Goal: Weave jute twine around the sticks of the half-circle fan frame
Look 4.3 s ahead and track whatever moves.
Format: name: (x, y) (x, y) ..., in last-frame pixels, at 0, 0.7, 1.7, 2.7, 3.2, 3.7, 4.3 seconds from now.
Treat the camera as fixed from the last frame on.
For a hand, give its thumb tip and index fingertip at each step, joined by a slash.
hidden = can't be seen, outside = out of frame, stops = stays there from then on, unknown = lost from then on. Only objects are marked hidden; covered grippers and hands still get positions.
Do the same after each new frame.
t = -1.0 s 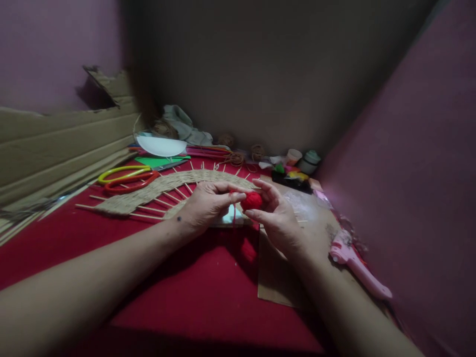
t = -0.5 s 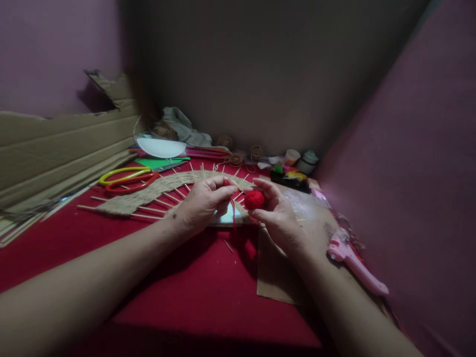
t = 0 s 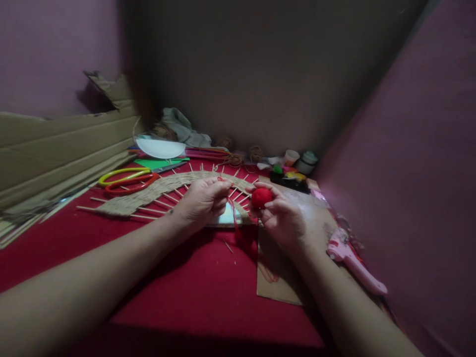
red yarn ball: (261, 197) (277, 171) (253, 175) stops
red yarn strand: (234, 213) (233, 212) (233, 208) (240, 202) (234, 207) (233, 208) (229, 195)
left hand: (235, 185)/(223, 192) (228, 179)/(218, 184) (237, 185)/(229, 189) (244, 192)/(254, 185) (238, 180)/(246, 186) (231, 171)/(235, 185) (233, 173)/(235, 189)
right hand: (267, 207)/(261, 186) (283, 172)/(282, 167) (244, 185)/(246, 191) (239, 191)/(235, 194) (239, 191)/(238, 194) (238, 193)/(234, 187) (223, 209)/(215, 210)

